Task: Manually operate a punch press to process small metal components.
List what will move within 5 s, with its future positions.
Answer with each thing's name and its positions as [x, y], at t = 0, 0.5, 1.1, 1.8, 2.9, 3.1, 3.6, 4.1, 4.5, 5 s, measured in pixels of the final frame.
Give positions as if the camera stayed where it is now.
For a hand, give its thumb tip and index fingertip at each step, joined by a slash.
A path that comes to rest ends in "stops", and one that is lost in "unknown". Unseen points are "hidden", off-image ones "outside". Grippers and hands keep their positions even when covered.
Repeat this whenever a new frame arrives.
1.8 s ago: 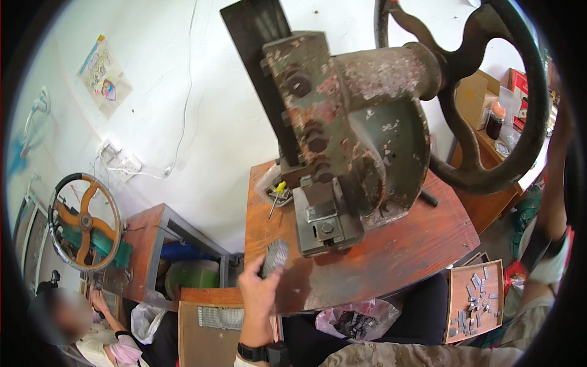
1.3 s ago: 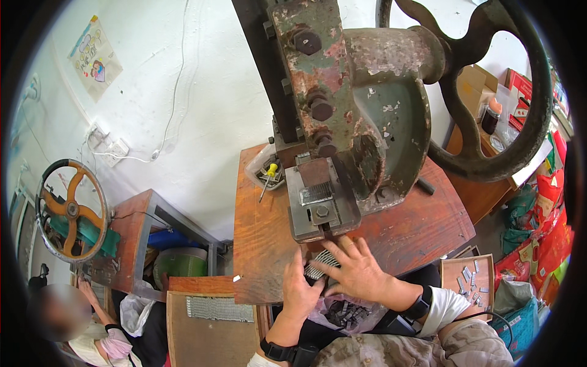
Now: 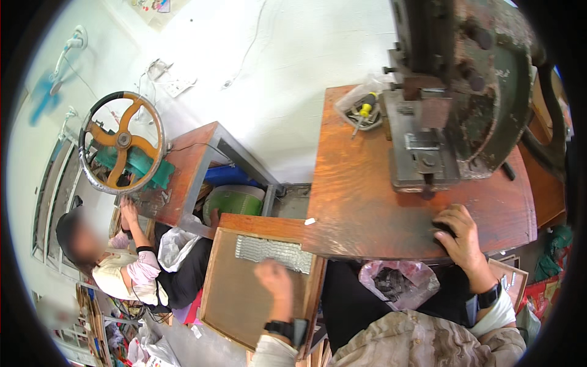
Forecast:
bunch of small metal strips: hidden [243, 249] [238, 248] [375, 223] [393, 224] [394, 223] [395, 138] [405, 146] [409, 140] [414, 143]
left hand: [281, 264]/[277, 262] [243, 250]/[236, 247] [240, 255]/[233, 247] [370, 241]/[358, 211] [390, 241]/[388, 211] [386, 239]/[383, 210] [405, 147]/[388, 130] [390, 140]/[394, 118] [390, 143]/[391, 121] [396, 139]/[397, 117]
right hand: [436, 237]/[439, 222] [437, 235]/[443, 222] [436, 236]/[443, 221] [422, 246]/[428, 222] [399, 237]/[406, 198] [407, 238]/[412, 200] [421, 246]/[423, 224] [428, 239]/[431, 218] [417, 152]/[434, 132] [416, 151]/[433, 124]

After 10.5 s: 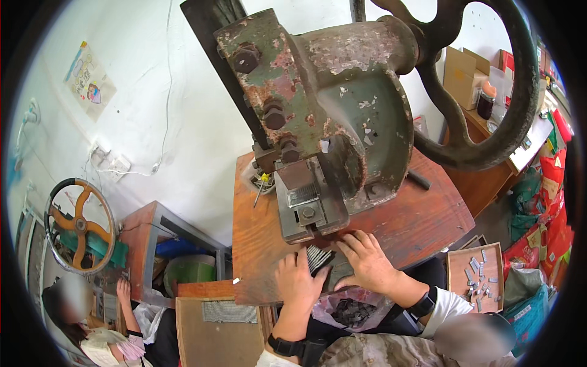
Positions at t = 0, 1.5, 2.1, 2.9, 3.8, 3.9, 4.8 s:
bunch of small metal strips: hidden [213, 314] [219, 310] [218, 309] [210, 316] [206, 318] [299, 192]
left hand: [322, 269]/[302, 248] [209, 314]/[200, 317] [219, 311]/[213, 307] [221, 314]/[213, 307] [211, 319]/[205, 315] [207, 318]/[204, 316] [306, 191]/[293, 185]
right hand: [336, 288]/[337, 242] [354, 274]/[349, 251] [369, 264]/[368, 244] [364, 266]/[362, 247] [368, 266]/[365, 247] [369, 267]/[365, 248] [341, 276]/[340, 258]

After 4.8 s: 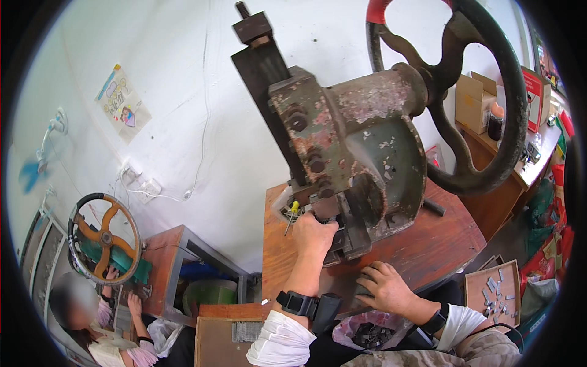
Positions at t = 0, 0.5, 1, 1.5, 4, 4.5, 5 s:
bunch of small metal strips: [326, 222] [330, 226] [332, 225] [336, 224] [329, 232] [331, 222] [303, 238]
left hand: [332, 221]/[320, 216] [314, 227]/[314, 212] [318, 231]/[317, 212] [322, 229]/[320, 207] [320, 235]/[319, 217] [338, 222]/[320, 214] [316, 245]/[302, 236]
right hand: [361, 297]/[361, 281] [363, 292]/[362, 276] [333, 252]/[339, 207] [337, 235]/[342, 198] [505, 137]/[503, 127] unknown

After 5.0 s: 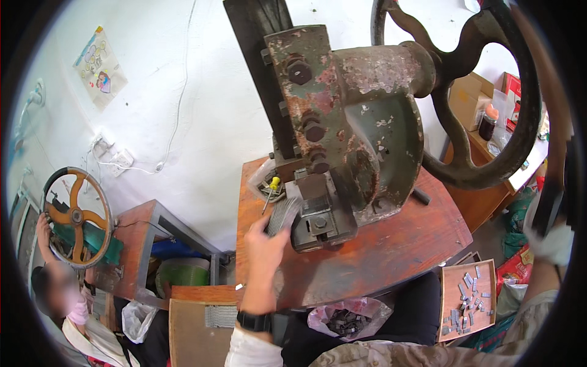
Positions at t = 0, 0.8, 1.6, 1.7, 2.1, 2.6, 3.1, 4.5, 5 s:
bunch of small metal strips: [283, 217] [316, 276] [287, 289] [294, 301] [314, 316] hidden hidden hidden hidden
bunch of small metal strips: hidden hidden hidden hidden hidden [218, 316] [215, 316] [308, 277] [273, 278]
left hand: [297, 226]/[281, 214] [318, 288]/[292, 260] [271, 278]/[297, 276] [272, 291]/[304, 291] [316, 316]/[311, 314] [213, 316]/[206, 317] [219, 322]/[210, 313] [306, 290]/[295, 269] [279, 281]/[274, 270]
right hand: [452, 94]/[440, 22] [328, 294]/[319, 260] [354, 279]/[355, 254] [355, 277]/[356, 253] [357, 279]/[356, 260] [362, 277]/[362, 260] [361, 276]/[362, 261] [317, 298]/[317, 256] [348, 286]/[343, 266]

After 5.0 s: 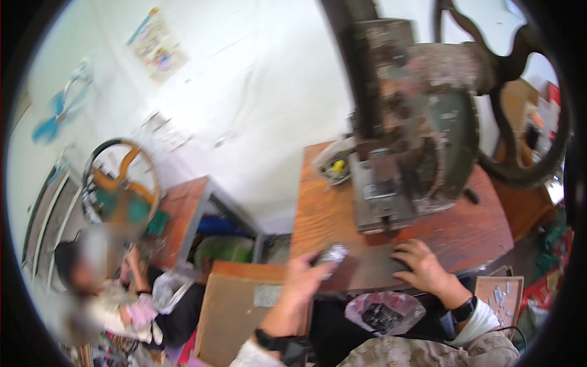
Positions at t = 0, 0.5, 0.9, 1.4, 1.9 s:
bunch of small metal strips: [331, 258] [371, 185] [375, 190] [383, 191] [383, 190]
left hand: [337, 260]/[333, 250] [379, 184]/[364, 180] [365, 186]/[363, 173] [369, 189]/[370, 170] [368, 187]/[369, 170]
right hand: [399, 276]/[398, 255] [397, 277]/[397, 261] [398, 275]/[398, 260] [408, 193]/[395, 170] [389, 198]/[400, 163]

